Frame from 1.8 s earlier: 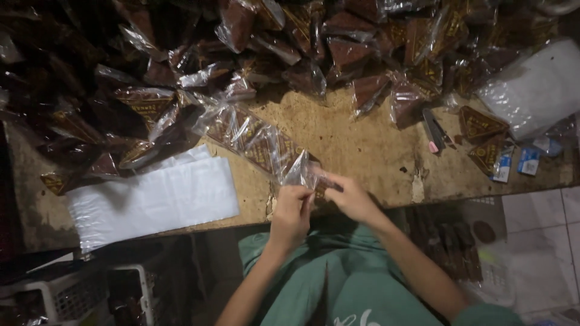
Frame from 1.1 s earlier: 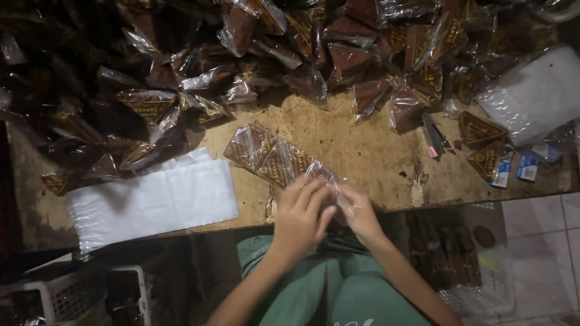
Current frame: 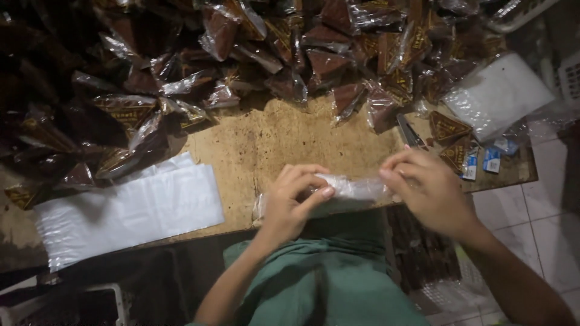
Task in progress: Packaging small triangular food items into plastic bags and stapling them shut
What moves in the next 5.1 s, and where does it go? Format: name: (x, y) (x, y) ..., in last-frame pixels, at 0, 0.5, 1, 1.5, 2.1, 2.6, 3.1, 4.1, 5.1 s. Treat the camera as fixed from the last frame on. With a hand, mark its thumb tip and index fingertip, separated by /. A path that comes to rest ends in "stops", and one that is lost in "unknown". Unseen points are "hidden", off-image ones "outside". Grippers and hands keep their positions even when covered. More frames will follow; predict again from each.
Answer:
clear plastic bag of triangular snacks: (331, 192) (344, 187) (381, 171) (380, 163) (383, 164) (381, 152) (377, 177) hidden hidden
pink and metal stapler: (411, 134) (411, 134) (411, 134) (408, 129) (435, 167) (447, 156) (473, 173) hidden (442, 111)
left hand: (331, 192)/(328, 189) (356, 193)/(339, 194) (391, 176)/(381, 170) (393, 186)/(390, 160) (400, 167)/(400, 154) (421, 178)/(420, 161) (363, 189)/(394, 160) (398, 202)/(396, 191) (363, 194)/(364, 187)
right hand: (380, 181)/(387, 184) (361, 205)/(369, 161) (391, 181)/(388, 173) (396, 129)/(396, 133) (492, 149)/(442, 151) (498, 140)/(441, 152) (447, 165)/(446, 159) (433, 222)/(429, 216) (428, 106)/(428, 105)

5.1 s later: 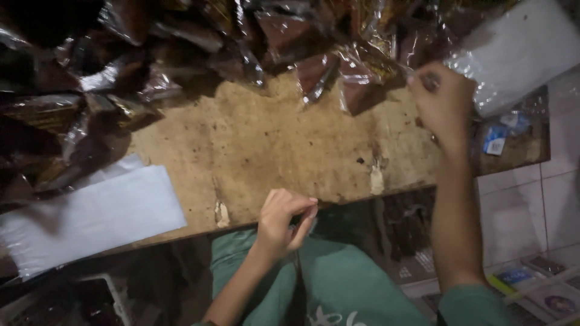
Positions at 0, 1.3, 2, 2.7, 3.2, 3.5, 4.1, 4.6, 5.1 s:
pink and metal stapler: (430, 83) (322, 192) (347, 168) (345, 151) (374, 124) stops
clear plastic bag of triangular snacks: hidden hidden hidden hidden hidden hidden hidden (113, 205) (38, 232)
wrapped brown triangular snack: hidden (263, 192) (282, 203) (300, 202) (280, 160) (272, 151) (273, 166) stops
wrapped brown triangular snack: (314, 76) (314, 76) (314, 76) (314, 76) (314, 76) (314, 76) (314, 76) (314, 76) (307, 89)
left hand: (314, 207)/(314, 200) (282, 188)/(282, 186) (292, 179)/(290, 174) (304, 184)/(303, 173) (214, 168)/(207, 157) (154, 187)/(141, 195) (142, 189)/(149, 186) (143, 194)/(151, 195) (39, 215)/(49, 250)
right hand: (409, 79)/(411, 77) (284, 194)/(283, 177) (368, 146)/(344, 157) (364, 137)/(333, 145) (276, 152)/(287, 130) (281, 130)/(279, 137) (320, 101)/(345, 77) (277, 166)/(284, 143) (307, 113)/(311, 85)

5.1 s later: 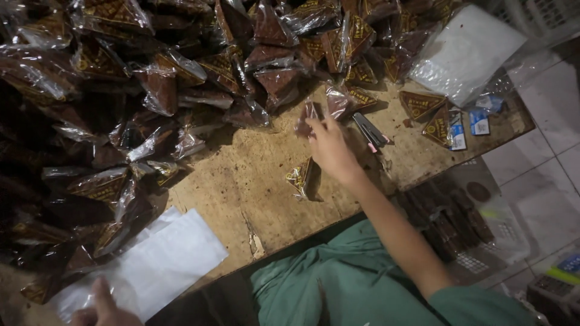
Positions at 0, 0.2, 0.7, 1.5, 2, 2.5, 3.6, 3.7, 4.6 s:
clear plastic bag of triangular snacks: (100, 294) (127, 280) (208, 193) (221, 191) (223, 195) (218, 194) (242, 188) (242, 188) (244, 192)
wrapped brown triangular snack: (301, 178) (299, 181) (296, 173) (267, 202) (269, 208) (265, 212) hidden hidden hidden
wrapped brown triangular snack: (308, 120) (314, 129) (314, 129) (302, 132) (293, 140) (292, 170) hidden hidden hidden
wrapped brown triangular snack: (338, 101) (338, 101) (338, 101) (338, 101) (338, 101) (338, 101) (316, 128) (301, 142) (299, 196)
wrapped brown triangular snack: (247, 113) (247, 113) (247, 113) (247, 113) (247, 113) (247, 113) (241, 116) (239, 116) (270, 193)
left hand: (101, 276)/(112, 308) (167, 242)/(175, 261) (262, 200)/(252, 196) (275, 201)/(263, 208) (283, 204)/(265, 214) (274, 216)/(261, 207) (245, 131)/(254, 113) (247, 118)/(252, 109) (307, 221)/(286, 182)
right hand: (312, 138)/(310, 117) (308, 161)/(312, 152) (290, 189)/(299, 178) (289, 160)/(284, 134) (281, 153)/(292, 138) (285, 187)/(296, 144) (310, 136)/(316, 124) (304, 152)/(301, 138) (289, 209)/(299, 180)

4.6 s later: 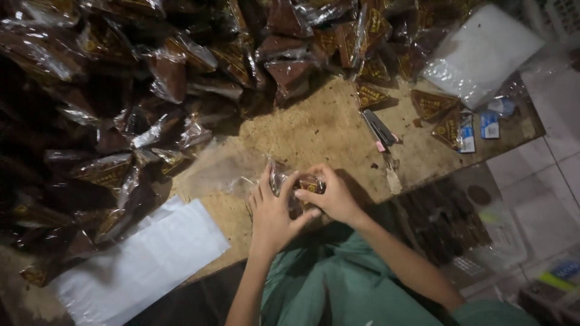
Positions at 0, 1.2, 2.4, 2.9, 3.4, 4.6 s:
clear plastic bag of triangular snacks: (254, 179) (246, 152) (255, 162) (251, 168) (256, 165) (245, 170)
wrapped brown triangular snack: (372, 97) (316, 86) (335, 163) (294, 182) (294, 175) hidden
left hand: (316, 211)/(297, 171) (274, 182)/(261, 138) (298, 192)/(293, 193) (298, 200)/(295, 198) (286, 186)/(281, 185) (262, 170)/(229, 152)
right hand: (298, 199)/(309, 170) (302, 105)/(313, 82) (328, 185)/(330, 152) (293, 186)/(295, 169) (301, 194)/(296, 164) (295, 191)/(284, 180)

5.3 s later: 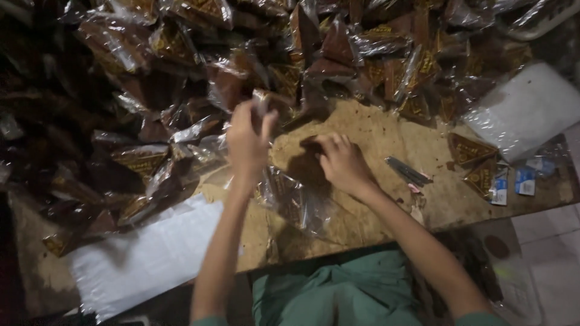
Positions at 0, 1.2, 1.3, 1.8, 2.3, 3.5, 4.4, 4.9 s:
clear plastic bag of triangular snacks: (281, 192) (264, 185) (264, 184) (263, 181) (263, 180) (294, 205) (351, 235) (348, 252)
wrapped brown triangular snack: hidden (315, 101) (315, 101) (298, 96) (298, 115) (328, 218) hidden hidden
left hand: (280, 119)/(269, 112) (281, 218)/(282, 215) (273, 210)/(276, 211) (292, 232)/(300, 221) (300, 217)/(302, 210) (361, 264)/(366, 255) (360, 255)/(363, 213) (345, 253)/(336, 254)
right hand: (323, 155)/(317, 137) (322, 228)/(317, 225) (312, 230)/(310, 227) (287, 101)/(299, 96) (284, 121)/(313, 100) (335, 240)/(328, 212) (413, 251)/(449, 209) (396, 220)/(389, 236)

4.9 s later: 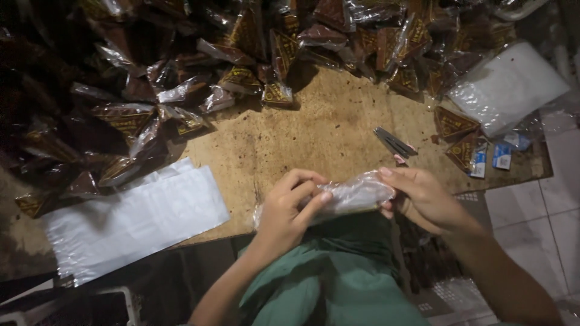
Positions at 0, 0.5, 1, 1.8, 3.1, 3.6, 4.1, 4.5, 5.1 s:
pink and metal stapler: (394, 145) (394, 145) (394, 145) (392, 134) (426, 155) (377, 165) (394, 157) (421, 124) (412, 138)
clear plastic bag of triangular snacks: (335, 197) (348, 182) (342, 181) (341, 184) (325, 184) (330, 179) (326, 171) (338, 173) (405, 228)
left hand: (333, 196)/(324, 200) (360, 196)/(342, 197) (358, 196)/(338, 162) (349, 185)/(340, 167) (344, 177)/(333, 179) (344, 176)/(336, 173) (362, 179)/(358, 172) (348, 198)/(351, 147) (392, 239)/(417, 224)
right hand: (382, 172)/(375, 190) (366, 191)/(380, 167) (361, 192)/(356, 180) (384, 140)/(393, 129) (465, 120)/(438, 125) (402, 157)/(378, 152) (429, 153)/(385, 156) (443, 97)/(431, 105) (403, 243)/(393, 212)

